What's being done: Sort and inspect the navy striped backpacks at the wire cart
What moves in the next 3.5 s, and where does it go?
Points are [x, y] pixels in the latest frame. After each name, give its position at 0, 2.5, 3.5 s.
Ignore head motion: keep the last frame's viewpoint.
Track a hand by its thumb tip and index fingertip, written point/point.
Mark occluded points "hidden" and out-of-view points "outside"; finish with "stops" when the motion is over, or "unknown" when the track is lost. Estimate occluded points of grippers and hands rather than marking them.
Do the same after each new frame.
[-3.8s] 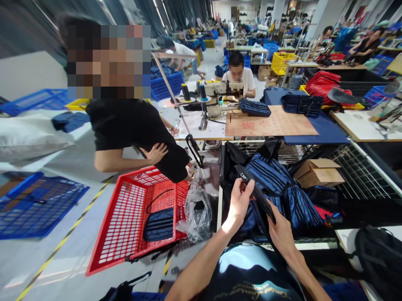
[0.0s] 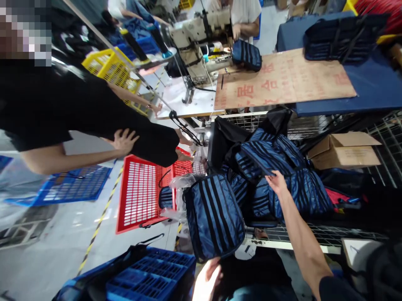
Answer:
navy striped backpack: [265, 159] [280, 246] outside
left hand: [225, 259]/[226, 253] [253, 300]/[264, 291] outside
right hand: [272, 169]/[271, 171] [298, 259]/[293, 261] outside

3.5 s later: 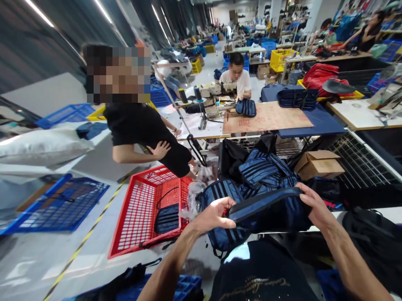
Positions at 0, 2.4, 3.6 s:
navy striped backpack: [270, 212] [267, 195] [243, 194]
left hand: [238, 226]/[234, 212] [208, 161]/[224, 169] [243, 184]/[243, 191]
right hand: [299, 196]/[297, 196] [300, 207]/[292, 199] [255, 201]/[250, 193]

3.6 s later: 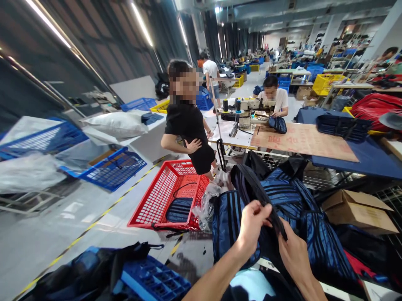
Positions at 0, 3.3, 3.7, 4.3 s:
navy striped backpack: [261, 213] [232, 225] stops
navy striped backpack: hidden [288, 184] [298, 188] [294, 236]
right hand: [278, 227]/[273, 216] [283, 182]/[282, 184] [312, 206]/[314, 206] [316, 260]/[316, 259]

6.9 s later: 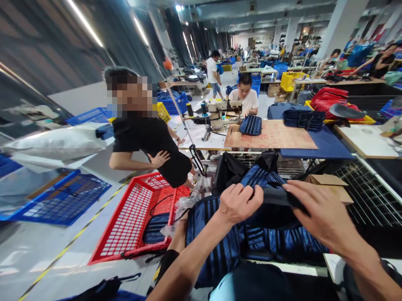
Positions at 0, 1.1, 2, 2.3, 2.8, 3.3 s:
navy striped backpack: [275, 209] [281, 204] [264, 220] [267, 225] [258, 217] [246, 205]
left hand: [251, 192]/[261, 190] [208, 183]/[213, 179] [240, 205]/[237, 196] [223, 245]/[223, 230] [211, 179]/[213, 169] [219, 183]/[215, 175]
right hand: [299, 202]/[287, 184] [335, 205]/[336, 193] [288, 211]/[282, 200] [296, 197]/[296, 194] [283, 198]/[288, 198] [266, 187]/[268, 183]

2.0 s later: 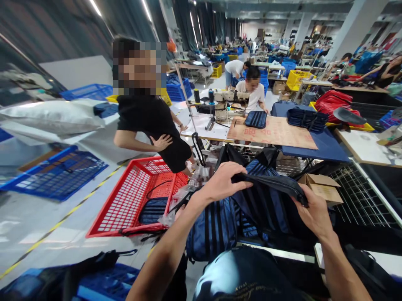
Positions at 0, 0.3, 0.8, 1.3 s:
navy striped backpack: [271, 201] [274, 205] [266, 198] [255, 187]
left hand: [251, 185]/[248, 178] [236, 216]/[234, 206] [222, 161]/[224, 153] [232, 164]/[227, 158]
right hand: [292, 195]/[287, 186] [301, 184]/[300, 182] [292, 181]/[294, 184] [276, 172]/[276, 170]

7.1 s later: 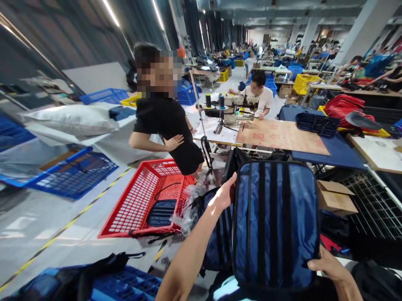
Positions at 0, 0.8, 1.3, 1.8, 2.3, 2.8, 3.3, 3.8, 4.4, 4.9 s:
navy striped backpack: [275, 224] [283, 230] [277, 204] [270, 201] [290, 226] [309, 224] [284, 216] [281, 237] [259, 216] [266, 191]
left hand: [238, 174]/[245, 179] [234, 212]/[240, 205] [235, 187]/[240, 187] [228, 177]/[238, 169] [263, 208]/[276, 201] [241, 254]/[236, 241] [209, 183]/[218, 177] [270, 234]/[258, 229] [212, 173]/[217, 166] [278, 233]/[275, 220]
right hand: [308, 262]/[297, 243] [341, 224]/[314, 206] [322, 198]/[331, 210] [306, 212]/[308, 205] [308, 217]/[304, 195] [372, 195]/[370, 181] unknown

